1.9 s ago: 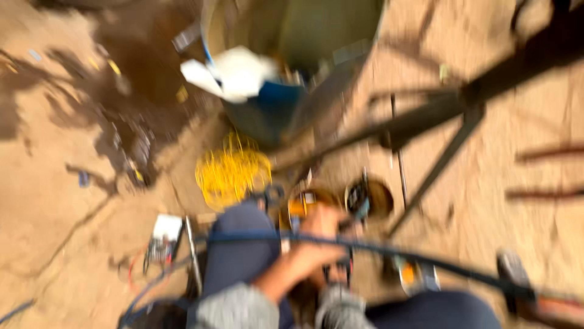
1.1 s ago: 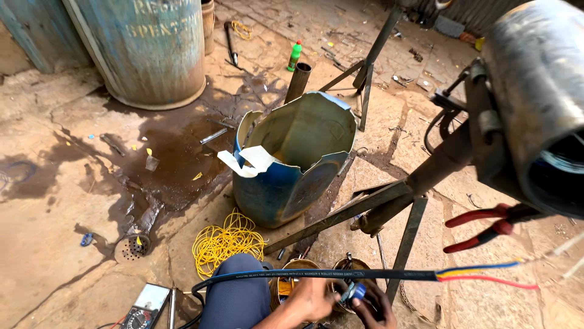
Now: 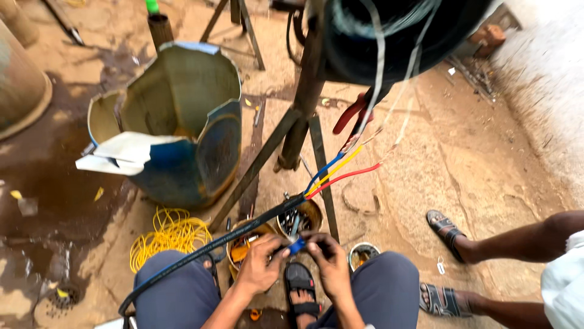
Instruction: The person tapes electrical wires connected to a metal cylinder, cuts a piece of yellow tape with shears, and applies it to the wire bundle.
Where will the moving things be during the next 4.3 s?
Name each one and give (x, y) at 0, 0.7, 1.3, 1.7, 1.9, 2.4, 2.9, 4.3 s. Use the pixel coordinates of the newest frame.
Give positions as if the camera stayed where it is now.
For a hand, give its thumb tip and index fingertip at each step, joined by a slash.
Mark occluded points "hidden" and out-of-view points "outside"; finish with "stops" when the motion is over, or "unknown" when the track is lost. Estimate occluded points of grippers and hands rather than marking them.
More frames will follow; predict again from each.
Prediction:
blue electrical tape roll: (297, 246) (373, 213) (376, 196) (351, 178) (330, 126) (316, 146) (323, 156) (321, 145)
black cable with red, yellow and blue wires: (283, 207) (268, 220) (256, 265) (257, 250) (269, 259) (261, 267) (243, 265) (249, 246)
left hand: (283, 252)/(284, 242) (315, 150)/(294, 163) (294, 159)/(333, 131) (305, 160)/(304, 156) (320, 151)/(328, 129) (312, 152)/(325, 131) (303, 158)/(314, 142) (312, 150)/(313, 144)
right hand: (310, 244)/(308, 241) (415, 222)/(341, 146) (423, 202)/(341, 112) (385, 188)/(348, 116) (333, 149)/(334, 107) (314, 173)/(315, 119) (323, 185)/(307, 132) (319, 128)/(304, 98)

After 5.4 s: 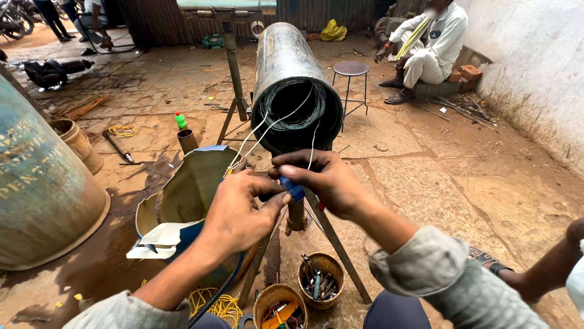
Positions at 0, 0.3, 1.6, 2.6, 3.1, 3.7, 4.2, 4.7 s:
blue electrical tape roll: (292, 187) (297, 186) (301, 184) (312, 194) (299, 172) (318, 174) (462, 109) (336, 258)
black cable with red, yellow and blue wires: (234, 272) (230, 274) (234, 264) (236, 276) (224, 280) (240, 192) (247, 196) (277, 229)
left hand: (285, 199)/(288, 195) (284, 200)/(289, 195) (295, 193)/(295, 189) (303, 196)/(302, 195) (301, 195)/(304, 191) (305, 197)/(309, 196) (305, 209)/(307, 198) (323, 274)/(322, 252)
right hand: (288, 181)/(278, 165) (315, 204)/(298, 185) (302, 180)/(288, 162) (303, 171)/(296, 164) (302, 168)/(296, 161) (323, 188)/(323, 170) (458, 122)/(454, 113) (341, 283)/(344, 265)

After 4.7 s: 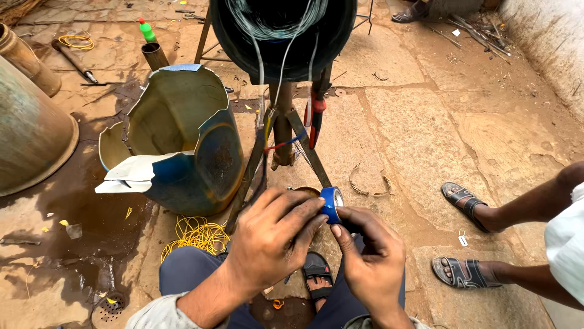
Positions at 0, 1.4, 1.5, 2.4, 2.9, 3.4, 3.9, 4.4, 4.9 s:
blue electrical tape roll: (331, 205) (308, 102) (307, 108) (254, 132) (233, 99) (272, 138) (262, 129) (257, 117) (259, 116)
black cable with red, yellow and blue wires: (264, 174) (289, 152) (271, 161) (232, 159) (201, 252) (201, 243) (211, 234) (212, 241) (207, 247)
left hand: (317, 223)/(317, 200) (272, 151)/(277, 141) (249, 146)/(259, 142) (219, 137)/(226, 121) (237, 140)/(232, 131) (237, 143)/(242, 137) (243, 137)/(247, 130) (257, 145)/(257, 139) (255, 146)/(260, 132)
right hand: (336, 229)/(339, 212) (315, 124)/(314, 109) (317, 121)/(314, 104) (267, 147)/(262, 131) (249, 104)/(259, 86) (279, 154)/(262, 116) (277, 150)/(250, 97) (258, 106)/(250, 77) (276, 149)/(256, 109)

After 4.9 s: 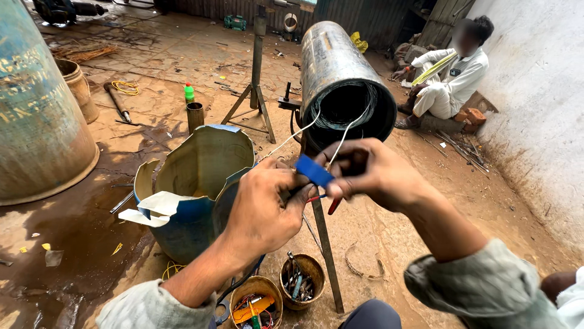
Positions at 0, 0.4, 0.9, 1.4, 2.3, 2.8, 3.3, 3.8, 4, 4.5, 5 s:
blue electrical tape roll: (315, 172) (328, 182) (330, 176) (331, 175) (325, 169) (312, 154) (317, 146) (332, 150) (322, 160) (331, 153) (402, 214)
black cable with red, yellow and blue wires: (257, 263) (260, 251) (262, 253) (267, 249) (265, 251) (261, 253) (257, 251) (253, 257) (262, 246) (272, 260) (303, 221)
left hand: (310, 192)/(314, 183) (308, 184)/(311, 177) (315, 182)/(317, 174) (318, 179)/(321, 174) (317, 182)/(320, 182) (319, 180)/(324, 178) (317, 172)/(321, 165) (315, 173)/(321, 163) (317, 175)/(324, 168) (323, 185)/(331, 184) (311, 224)/(307, 194)
right hand: (327, 196)/(309, 167) (336, 196)/(319, 164) (341, 193)/(319, 161) (345, 186)/(320, 148) (317, 154)/(312, 144) (327, 169)/(318, 154) (333, 174)/(321, 152) (339, 175)/(327, 156) (311, 144)/(308, 131) (335, 180)/(338, 155) (404, 228)/(405, 214)

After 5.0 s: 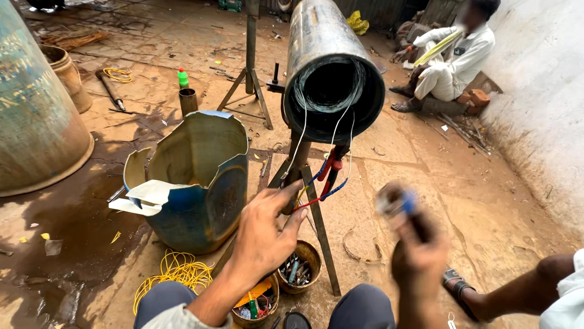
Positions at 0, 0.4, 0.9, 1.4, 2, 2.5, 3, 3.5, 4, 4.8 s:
blue electrical tape roll: (397, 202) (301, 314) outside (309, 311) (327, 275) (313, 177) (307, 182) (292, 171) (318, 183) (290, 172)
black cable with red, yellow and blue wires: (294, 210) (291, 230) (291, 230) (291, 230) (291, 230) (289, 222) (289, 221) (298, 205) (291, 210) (292, 206)
left hand: (302, 213)/(298, 183) (292, 324)/(295, 308) (268, 322)/(264, 311) (298, 322)/(296, 303) (268, 235)/(266, 215) (292, 201)/(298, 189) (290, 193)/(290, 174) (290, 197)/(293, 187) (289, 195)/(289, 189) (291, 191)/(298, 186)
right hand: (399, 216)/(400, 201) outside/(308, 317) outside outside/(309, 314) (331, 298)/(332, 282) (315, 190)/(313, 155) (310, 200)/(315, 138) (315, 194)/(304, 149) (314, 213)/(300, 169) (307, 188)/(301, 164)

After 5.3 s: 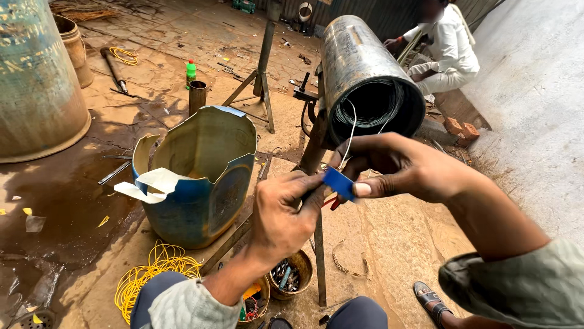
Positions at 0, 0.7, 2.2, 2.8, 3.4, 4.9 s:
blue electrical tape roll: (340, 184) (332, 176) (345, 175) (323, 160) (346, 164) (342, 150)
black cable with red, yellow and blue wires: (325, 201) (327, 203) (291, 234) (281, 245) (260, 259) (286, 256)
left hand: (329, 187)/(329, 177) (333, 188)/(338, 185) (327, 177)/(335, 174) (322, 176)/(327, 174) (321, 172)/(325, 160) (339, 177)/(343, 176)
right hand: (356, 192)/(336, 149) (346, 194)/(323, 167) (334, 161)/(315, 146) (346, 175)/(322, 147) (345, 162)/(338, 160) (352, 170)/(349, 150)

